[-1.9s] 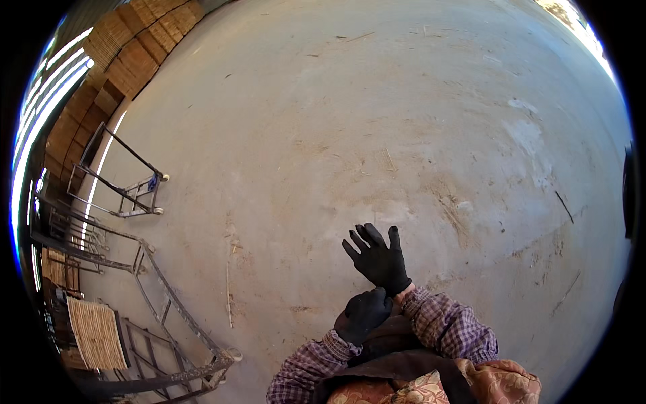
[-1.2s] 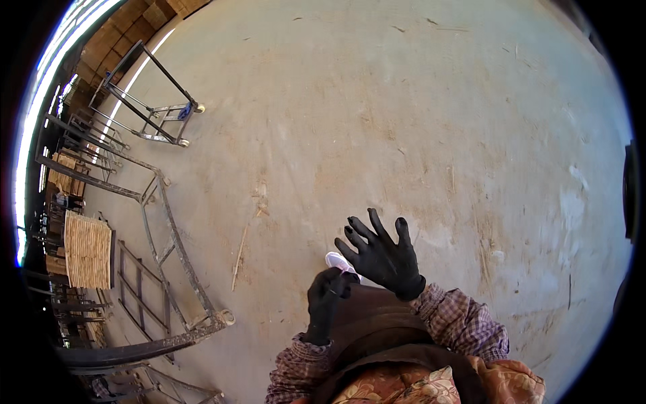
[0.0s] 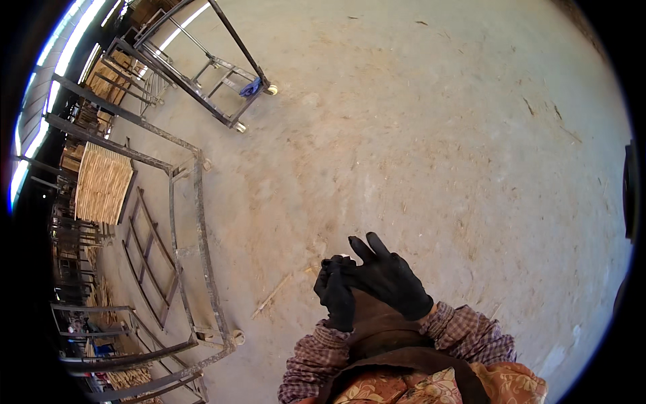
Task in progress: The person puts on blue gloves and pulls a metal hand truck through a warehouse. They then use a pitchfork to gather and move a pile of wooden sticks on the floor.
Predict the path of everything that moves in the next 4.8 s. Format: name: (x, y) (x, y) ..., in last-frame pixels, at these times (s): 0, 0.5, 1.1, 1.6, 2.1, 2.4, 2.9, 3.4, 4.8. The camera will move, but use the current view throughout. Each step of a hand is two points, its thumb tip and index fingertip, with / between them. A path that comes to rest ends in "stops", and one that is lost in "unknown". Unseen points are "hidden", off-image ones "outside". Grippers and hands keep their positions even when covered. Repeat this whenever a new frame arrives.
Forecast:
pair of blue work gloves: (250, 89) (250, 89) (250, 89) (250, 89) (250, 89) (250, 89) (250, 89) (252, 94) (245, 62)
left hand: (331, 264)/(340, 257) (325, 167)/(329, 164) (316, 63)/(316, 62) (311, 31)/(316, 32) (260, 52)/(260, 58) (267, 47)/(268, 53) (261, 65)/(262, 67) (261, 96)/(267, 97) (252, 67)/(251, 71)
right hand: (359, 271)/(350, 253) (364, 108)/(346, 92) (316, 47)/(304, 42) (317, 18)/(308, 24) (345, 76)/(344, 78) (323, 37)/(324, 39) (295, 27)/(298, 30) (298, 28)/(304, 29) (282, 32)/(287, 34)

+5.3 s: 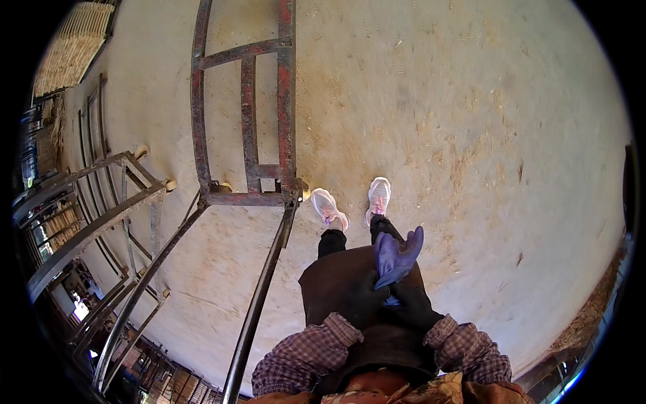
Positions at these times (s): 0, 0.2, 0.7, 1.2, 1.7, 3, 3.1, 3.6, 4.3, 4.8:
pair of blue work gloves: (395, 261) (385, 270) (379, 328) (372, 354) (394, 357) (386, 362) (386, 362) (387, 363) (392, 356) (384, 360)
left hand: (389, 288)/(386, 280) (393, 295)/(387, 288) (381, 340)/(377, 333) (372, 361)/(367, 351) (396, 366)/(398, 354) (388, 377)/(391, 362) (385, 374)/(389, 359) (378, 358)/(382, 351) (383, 360)/(387, 348) (370, 356)/(375, 354)
right hand: (384, 308)/(384, 288) (388, 316)/(383, 302) (372, 351)/(369, 337) (363, 364)/(363, 357) (389, 360)/(386, 353) (384, 362)/(380, 352) (382, 364)/(380, 353) (373, 365)/(373, 353) (371, 362)/(370, 356) (373, 363)/(364, 361)

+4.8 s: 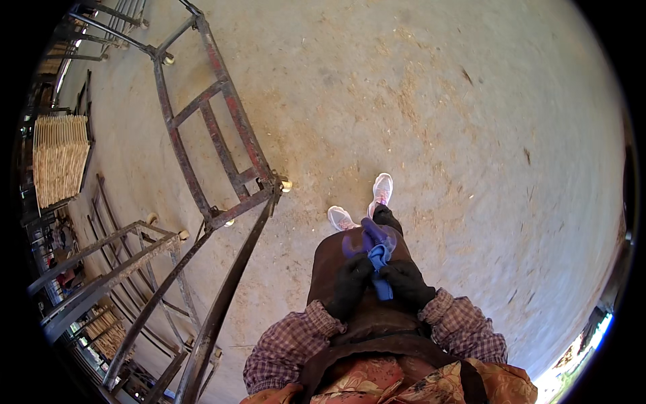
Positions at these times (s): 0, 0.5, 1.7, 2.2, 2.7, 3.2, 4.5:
pair of blue work gloves: (376, 248) (360, 258) (349, 270) (347, 265) (354, 256) (351, 256) (379, 277)
left hand: (369, 263)/(377, 261) (357, 282)/(361, 275) (332, 279)/(343, 280) (337, 280)/(334, 276) (321, 270)/(313, 257) (358, 290)/(358, 280) (365, 251)/(385, 239)
right hand: (380, 272)/(373, 279) (359, 293)/(357, 293) (349, 299)/(348, 303) (349, 289)/(351, 294) (363, 269)/(365, 285) (364, 275)/(360, 285) (391, 321)/(386, 309)

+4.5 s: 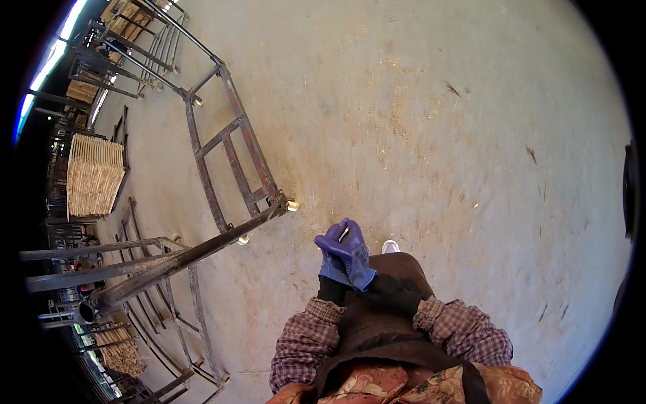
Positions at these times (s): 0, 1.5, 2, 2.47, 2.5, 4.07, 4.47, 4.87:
pair of blue work gloves: (346, 252) (327, 346) (341, 339) (351, 321) (351, 319) hidden hidden hidden
left hand: (334, 228)/(355, 220) (272, 347)/(284, 344) (340, 347)/(344, 346) (339, 330)/(348, 333) (340, 329)/(348, 331) (266, 342)/(271, 340) (287, 338)/(285, 331) (324, 324)/(315, 318)
right hand: (357, 297)/(356, 289) (344, 346)/(344, 343) (349, 354)/(350, 344) (354, 331)/(363, 333) (353, 330)/(362, 333) (280, 332)/(271, 321) (319, 265)/(304, 254) (318, 239)/(322, 221)

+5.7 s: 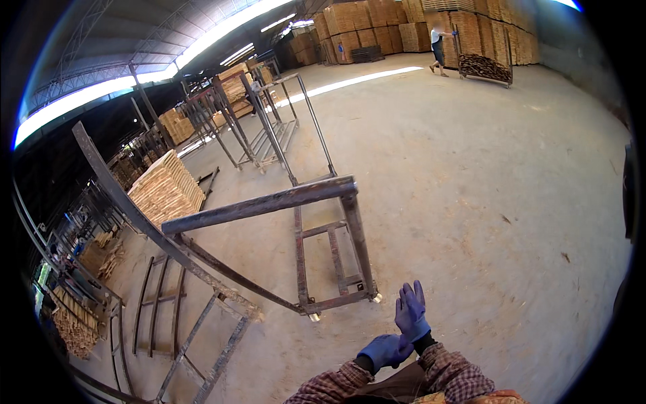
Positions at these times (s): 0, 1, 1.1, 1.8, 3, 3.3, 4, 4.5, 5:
metal hand truck: (326, 228) (326, 228) (326, 228) (326, 228) (271, 263) (290, 239) (274, 228) (296, 232) (316, 188)
left hand: (414, 346)/(402, 352) (367, 392)/(351, 398) (369, 392)/(353, 398) (227, 286)/(219, 266) (177, 209)/(175, 196) (174, 197)/(174, 184) (199, 192)/(198, 189) (200, 195)/(194, 189) (219, 162)/(217, 155)
right hand: (401, 303)/(407, 286) (391, 328)/(380, 319) (395, 328)/(384, 318) (449, 270)/(429, 277) (319, 219)/(319, 209) (327, 197)/(322, 184) (356, 191)/(358, 185) (343, 194)/(348, 188) (345, 152)/(351, 151)

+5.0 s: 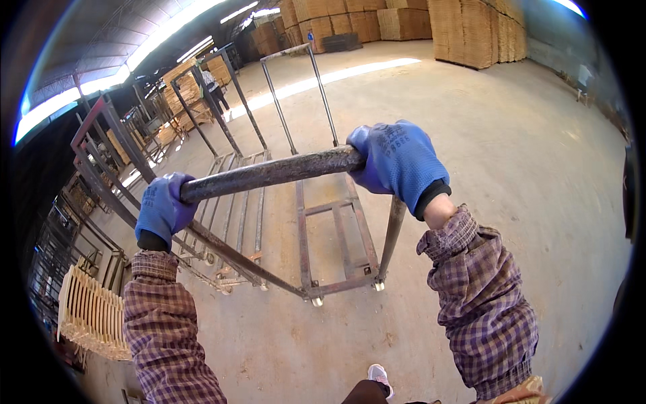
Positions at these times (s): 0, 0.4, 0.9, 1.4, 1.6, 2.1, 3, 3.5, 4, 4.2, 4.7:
metal hand truck: (330, 206) (326, 210) (323, 210) (318, 210) (321, 208) (310, 214) (309, 159) (311, 127) (305, 111) (306, 110) (304, 103)
left hand: (198, 191)/(194, 182) (197, 189)/(189, 183) (200, 180)/(194, 176) (204, 182)/(200, 178) (206, 188)/(201, 184) (196, 202)/(191, 197) (235, 121)/(233, 120) (267, 92)/(264, 91) (268, 76)/(266, 76) stops
right hand: (361, 156)/(366, 154) (354, 159)/(355, 152) (354, 153)/(359, 145) (352, 155)/(352, 145) (351, 161)/(353, 153) (327, 173)/(327, 162) (310, 100)/(313, 96) (326, 79)/(325, 74) (314, 67)/(315, 64) (313, 71)/(314, 69) (304, 66)/(305, 65)

